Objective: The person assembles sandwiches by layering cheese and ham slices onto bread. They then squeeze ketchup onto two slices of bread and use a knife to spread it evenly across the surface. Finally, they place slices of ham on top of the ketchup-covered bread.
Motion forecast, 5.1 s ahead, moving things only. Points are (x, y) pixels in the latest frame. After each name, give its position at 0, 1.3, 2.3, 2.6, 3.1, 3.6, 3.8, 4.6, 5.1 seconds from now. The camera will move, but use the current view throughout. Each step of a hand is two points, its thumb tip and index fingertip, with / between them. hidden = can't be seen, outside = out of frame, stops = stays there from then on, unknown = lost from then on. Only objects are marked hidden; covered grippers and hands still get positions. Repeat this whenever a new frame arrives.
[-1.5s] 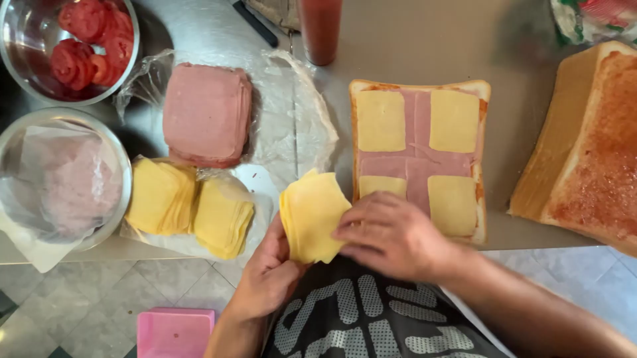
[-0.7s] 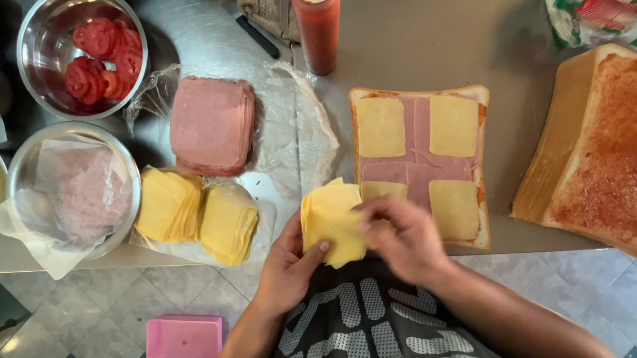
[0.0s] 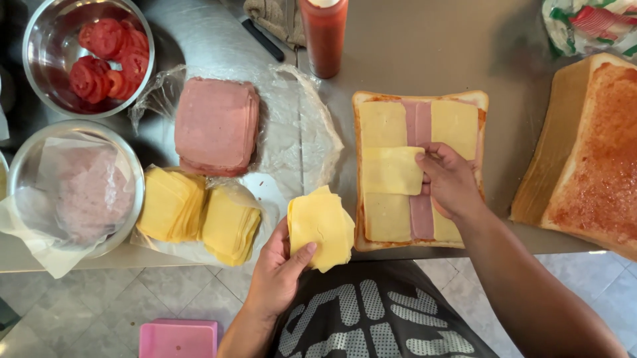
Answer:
small bunch of cheese slices: (320, 229) (355, 212) (337, 215) (336, 215) (327, 226) (336, 222) (354, 222) (348, 222) (242, 219)
yellow cheese slice: hidden hidden (392, 211) (465, 173) (441, 179) (448, 175) (452, 171) stops
left hand: (312, 244)/(307, 210) (340, 239)/(347, 208) (320, 218)/(330, 206) (306, 217)/(317, 202) (299, 226)/(311, 216) (315, 227)/(328, 215) (339, 231)/(341, 223) (345, 234)/(348, 230) (211, 218)/(211, 216)
right hand: (418, 154)/(417, 151) (346, 248)/(357, 225) (418, 207)/(415, 205) (470, 179)/(464, 162) (436, 168)/(433, 158) (426, 171)/(424, 164) (368, 244)/(372, 219) (354, 249)/(357, 210) (398, 193)/(393, 187)

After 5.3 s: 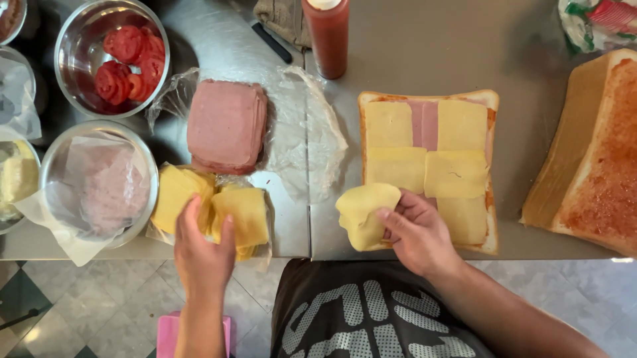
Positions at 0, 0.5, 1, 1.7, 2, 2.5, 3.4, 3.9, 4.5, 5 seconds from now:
cheese slice with a tear: (366, 214) (358, 226) (378, 221) (474, 170) (428, 235) (425, 220) stops
torn half slice of cheese: hidden hidden (346, 211) (299, 210) (305, 220) (319, 225) (428, 133) (425, 129) hidden hidden
large bread slice spread with ketchup: (609, 154) (609, 154) (609, 154) (609, 154) (609, 154) (609, 154) (609, 154) (609, 154) (609, 154) (634, 183)
left hand: (228, 217)/(197, 200) (351, 217)/(343, 223) (368, 227)/(347, 199) (296, 205)/(273, 194) (297, 214)/(282, 203) (314, 221)/(306, 209) (429, 113)/(431, 104) (420, 113)/(415, 99) (463, 167)/(462, 119) outside
right hand: (377, 209)/(376, 196) (363, 220)/(361, 223) (379, 206)/(377, 202) (470, 181)/(480, 164) (433, 234)/(439, 238) (428, 199)/(427, 195) (435, 158)/(437, 146) (448, 165)/(474, 134) (540, 230)/(561, 208) outside

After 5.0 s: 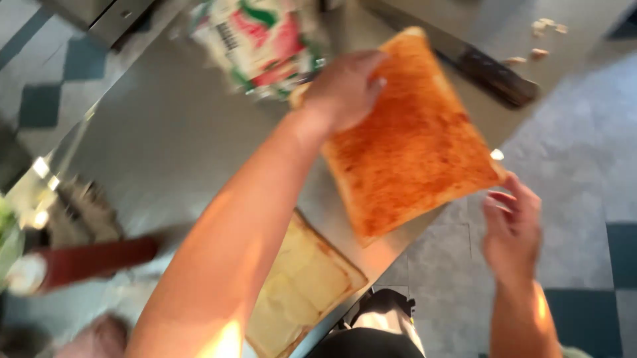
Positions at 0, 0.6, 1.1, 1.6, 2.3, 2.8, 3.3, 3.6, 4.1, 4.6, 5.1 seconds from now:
large bread slice spread with ketchup: (403, 139) (403, 141) (398, 130) (281, 198) (257, 275) (266, 267) stops
left hand: (382, 78)/(388, 55) (417, 20)/(410, 12) (333, 8)/outside (123, 125)/(141, 118) (157, 256)/(164, 257) (167, 254)/(176, 247) (283, 333)/(249, 265) (286, 339)/(247, 267) (300, 311)/(242, 257) (292, 310)/(244, 260) (293, 288)/(248, 238)
right hand: (492, 200)/(509, 177) (508, 180)/(509, 168) (525, 193)/(539, 173) (401, 262)/(411, 240) outside outside (284, 290)/(275, 258) (291, 276)/(266, 242) (251, 264)/(225, 239) (251, 277)/(245, 240) (250, 291)/(241, 249)

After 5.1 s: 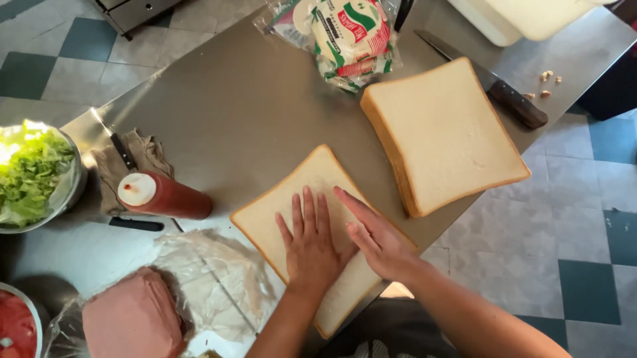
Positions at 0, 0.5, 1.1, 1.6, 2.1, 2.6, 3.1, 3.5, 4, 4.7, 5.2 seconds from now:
large plain white bread slice: (446, 135) (446, 135) (443, 132) (443, 130) (418, 106) (328, 237) (329, 234) (326, 227) stops
left hand: (358, 245)/(321, 197) (421, 182)/(386, 148) (440, 161)/(390, 155) (436, 170)/(387, 156) (375, 183)/(361, 168) (281, 244)/(268, 235) (292, 258)/(235, 241) (365, 282)/(333, 226) (343, 270)/(310, 204) (144, 256)/(95, 246) (192, 185)/(132, 182)
right hand: (350, 227)/(338, 194) (513, 134)/(516, 115) (487, 117)/(471, 92) (486, 101)/(475, 72) (476, 133)/(447, 82) (395, 249)/(386, 206) (408, 258)/(407, 225) (365, 186)/(313, 190) (335, 183)/(301, 178) (358, 214)/(354, 187) (384, 263)/(378, 267)

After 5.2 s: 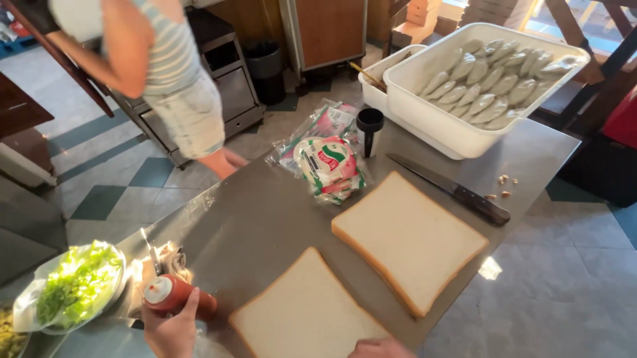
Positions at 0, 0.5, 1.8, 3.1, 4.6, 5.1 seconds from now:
ketchup squeeze bottle: (179, 296) (258, 312) (301, 272) hidden (240, 265) (311, 220)
left hand: (197, 291)/(153, 290) (291, 318)/(256, 287) outside outside outside outside
right hand: outside (353, 349)/outside (293, 268)/(291, 259) (337, 209)/(335, 193) (224, 266)/(240, 246) (296, 219)/(316, 197)

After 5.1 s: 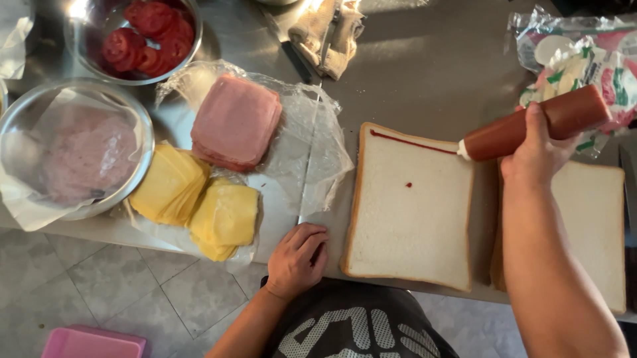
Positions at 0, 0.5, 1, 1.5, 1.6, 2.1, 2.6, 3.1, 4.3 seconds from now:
ketchup squeeze bottle: (535, 123) (547, 206) (515, 254) (421, 222) (432, 190) (517, 182) (537, 164) (533, 189) outside
left hand: (322, 242)/(326, 238) (325, 242)/(327, 241) (321, 243)/(327, 243) (321, 247)/(324, 244) (322, 248)/(325, 245) (318, 244)/(323, 241) (325, 243)/(330, 241) (325, 240)/(327, 230) (325, 234)/(315, 222)
right hand: (534, 107)/(569, 108) (540, 193)/(568, 184) (503, 251)/(530, 232) (411, 217)/(436, 191) (421, 183)/(447, 162) (501, 173)/(524, 160) (512, 163)/(547, 141) (519, 187)/(528, 162) outside

